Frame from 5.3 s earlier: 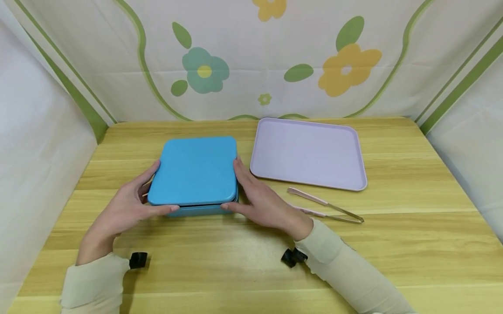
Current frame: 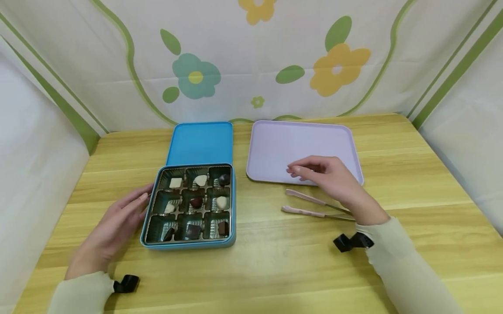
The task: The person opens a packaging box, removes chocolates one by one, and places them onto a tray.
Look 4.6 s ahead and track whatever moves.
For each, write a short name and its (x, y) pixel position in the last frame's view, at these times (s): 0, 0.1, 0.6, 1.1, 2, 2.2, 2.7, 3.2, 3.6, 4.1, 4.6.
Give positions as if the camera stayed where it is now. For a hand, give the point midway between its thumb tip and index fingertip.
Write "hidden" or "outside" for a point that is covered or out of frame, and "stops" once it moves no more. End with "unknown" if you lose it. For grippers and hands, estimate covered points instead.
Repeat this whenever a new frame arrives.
pink-tipped metal tongs: (322, 208) (322, 208) (322, 208) (322, 208) (324, 207) (323, 207) (322, 208) (318, 203) (295, 186) (269, 168) (250, 164)
left hand: (148, 192) (147, 192) (146, 193) (150, 202) (154, 217) stops
right hand: (292, 169) (304, 172) (334, 189) (329, 203) (326, 209) (326, 208) (322, 211) (317, 206) (300, 190) (272, 169) (252, 164)

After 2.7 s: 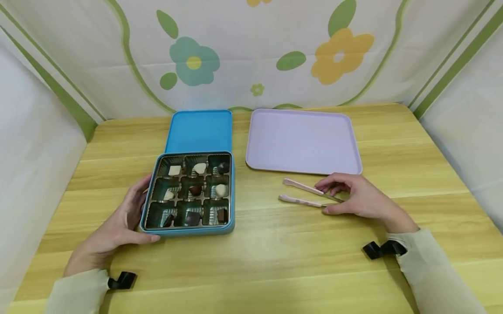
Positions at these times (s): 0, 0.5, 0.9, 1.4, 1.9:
pink-tipped metal tongs: (321, 197) (317, 192) (294, 175) (268, 157) (249, 153)
right hand: (321, 201) (315, 196) (299, 179) (272, 158) (252, 153)

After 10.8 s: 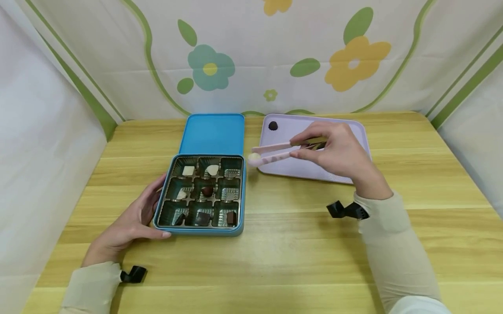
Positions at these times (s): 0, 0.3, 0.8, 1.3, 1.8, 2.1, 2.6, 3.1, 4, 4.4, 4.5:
pink-tipped metal tongs: (288, 151) (309, 139) (304, 140) (299, 140) (300, 134) (291, 138) (276, 156) (270, 173) (240, 192) stops
round white chocolate: (254, 157) (274, 142) (277, 144) (273, 140) stops
right hand: (292, 149) (312, 136) (307, 139) (302, 139) (302, 133) (293, 136) (278, 155) (274, 173) (242, 192) (238, 193) (238, 192)

